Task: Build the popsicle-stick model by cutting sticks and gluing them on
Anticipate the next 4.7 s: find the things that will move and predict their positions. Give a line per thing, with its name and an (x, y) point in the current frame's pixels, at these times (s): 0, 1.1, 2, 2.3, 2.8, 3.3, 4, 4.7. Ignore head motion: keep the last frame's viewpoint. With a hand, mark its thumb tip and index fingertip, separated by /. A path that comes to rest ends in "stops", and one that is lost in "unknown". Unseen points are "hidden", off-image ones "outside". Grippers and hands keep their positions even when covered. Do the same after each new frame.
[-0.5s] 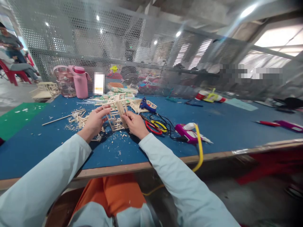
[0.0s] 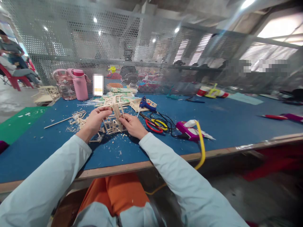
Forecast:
wooden stick lattice model: (114, 120) (114, 119) (122, 106) (122, 106) (114, 114) (114, 114) (112, 114) (117, 114)
left hand: (113, 113)/(112, 112) (111, 115)/(108, 104) (102, 105)/(104, 114) (113, 111)/(112, 112) (103, 111)/(102, 113) (103, 111)/(100, 117) (103, 115)/(103, 111) (107, 113)/(109, 101)
right hand: (119, 118)/(121, 124) (118, 118)/(120, 124) (125, 109)/(124, 112) (122, 110)/(123, 113) (135, 115)/(140, 123) (144, 138)/(145, 137) (114, 108)/(114, 112) (122, 126)/(124, 124)

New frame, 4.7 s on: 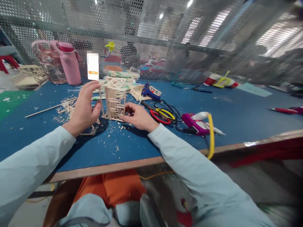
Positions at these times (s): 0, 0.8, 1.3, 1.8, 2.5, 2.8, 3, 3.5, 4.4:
left hand: (102, 101)/(104, 84) (111, 114)/(109, 104) (112, 114)/(107, 101) (110, 116)/(109, 98) stops
right hand: (121, 117)/(123, 114) (116, 116)/(115, 115) (116, 117)/(114, 115) (114, 119)/(110, 113) (115, 116)/(111, 113) (115, 115)/(111, 113) (116, 116)/(113, 113) (119, 115)/(115, 114) (115, 116)/(113, 113)

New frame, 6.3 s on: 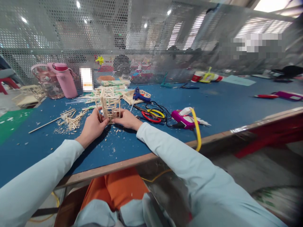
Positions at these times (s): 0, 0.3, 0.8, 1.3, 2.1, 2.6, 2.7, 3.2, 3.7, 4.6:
left hand: (108, 119)/(103, 108) (108, 119)/(103, 108) (108, 119)/(104, 109) (107, 121)/(105, 109) (109, 120)/(104, 109) (108, 120)/(104, 109) (109, 120)/(104, 109) (108, 121)/(104, 108) (102, 119)/(101, 109) (100, 105)/(99, 109)
right hand: (112, 121)/(107, 115) (110, 120)/(108, 117) (111, 120)/(108, 117) (119, 120)/(112, 120) (114, 122)/(110, 119) (122, 120)/(116, 120) (123, 122)/(114, 120) (138, 100)/(134, 92) (147, 85)/(148, 96) (124, 107)/(128, 109)

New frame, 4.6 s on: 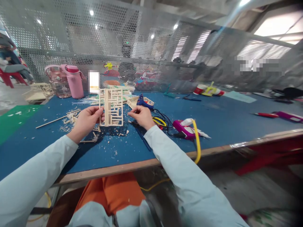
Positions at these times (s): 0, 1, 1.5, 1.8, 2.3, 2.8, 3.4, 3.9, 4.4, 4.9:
wooden stick lattice model: (111, 108) (103, 109) (104, 114) stops
left hand: (107, 108)/(105, 112) (112, 121)/(111, 125) (82, 102)/(83, 102) (94, 109)/(95, 109) (94, 109)/(94, 112) (94, 109)/(94, 113) (94, 109)/(94, 110) (85, 103)/(89, 106) (91, 108)/(91, 109) (90, 106)/(88, 104)
right hand: (128, 112)/(131, 114) (117, 104)/(117, 108) (125, 105)/(125, 106) (121, 118)/(122, 117) (117, 117)/(119, 116) (117, 117)/(119, 116) (118, 114)/(121, 115) (134, 100)/(135, 104) (130, 110)/(129, 107) (127, 116)/(123, 116)

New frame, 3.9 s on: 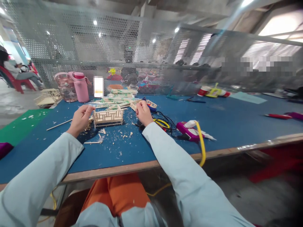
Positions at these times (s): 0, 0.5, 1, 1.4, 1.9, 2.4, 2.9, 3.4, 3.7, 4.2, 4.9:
left hand: (91, 107)/(95, 110) (96, 111)/(97, 113) (96, 110)/(93, 107) (97, 108)/(95, 108) (97, 107)/(96, 111) (95, 110)/(96, 110) (97, 111)/(98, 113) (100, 113)/(100, 112) (100, 113)/(100, 113) stops
right hand: (137, 103)/(138, 107) (133, 113)/(133, 110) (131, 118)/(127, 119) (126, 121)/(118, 119) (127, 114)/(125, 117) (134, 112)/(133, 109) (131, 114)/(133, 109) (133, 114)/(134, 111) (132, 108)/(136, 114) (139, 111)/(138, 109) (123, 114)/(121, 112)

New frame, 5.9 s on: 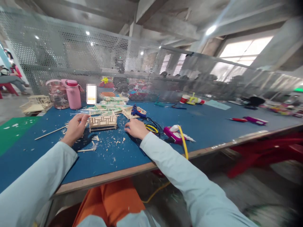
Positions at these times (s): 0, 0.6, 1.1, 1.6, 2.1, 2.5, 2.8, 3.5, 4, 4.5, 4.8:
red-handled scissors: (147, 128) (147, 128) (147, 128) (147, 128) (147, 128) (147, 128) (147, 128) (147, 128) (143, 128) (149, 130) (155, 117)
small cut stick piece: hidden (124, 140) (124, 140) (124, 140) (124, 140) (121, 133) (118, 123) (114, 122) (116, 127) stops
left hand: (88, 115)/(91, 118) (92, 116)/(92, 112) (107, 119)/(112, 105) (104, 114)/(109, 106) (96, 119)/(99, 113) (115, 123)/(119, 121) (119, 124)/(120, 123) (117, 124)/(115, 121) (118, 127)/(115, 130) stops
right hand: (127, 130)/(127, 130) (122, 121)/(118, 119) (117, 119)/(115, 120) (120, 118)/(119, 119) (125, 141)/(123, 141) (122, 132)/(122, 132) (116, 123)/(122, 120) (140, 144)/(141, 145) (144, 128)/(141, 125) (151, 132)/(146, 128) (150, 119)/(151, 113)

